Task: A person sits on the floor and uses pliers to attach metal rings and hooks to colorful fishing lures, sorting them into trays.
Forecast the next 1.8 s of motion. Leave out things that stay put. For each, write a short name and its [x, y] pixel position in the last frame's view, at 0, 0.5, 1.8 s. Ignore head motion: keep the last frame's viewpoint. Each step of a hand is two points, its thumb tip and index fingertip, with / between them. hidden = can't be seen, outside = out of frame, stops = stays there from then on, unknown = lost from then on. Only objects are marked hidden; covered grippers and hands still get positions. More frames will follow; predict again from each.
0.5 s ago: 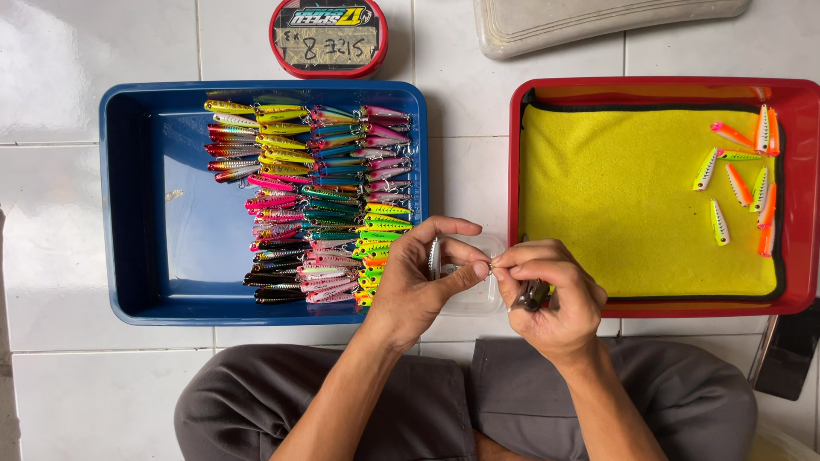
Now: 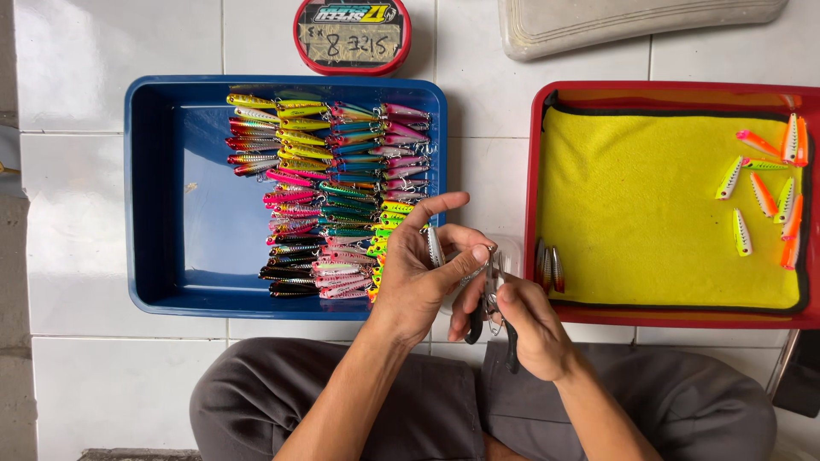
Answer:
black-handled pliers: [492, 305] [492, 303] [502, 287]
silver fishing lure: [434, 246] [437, 246] [476, 244]
small metal split ring: [493, 252] [493, 252] [499, 231]
left hand: [489, 257]/[470, 210] [490, 256]/[473, 198] [481, 252]/[485, 231]
right hand: [503, 293]/[470, 321] [501, 290]/[475, 323] [507, 271]/[476, 305]

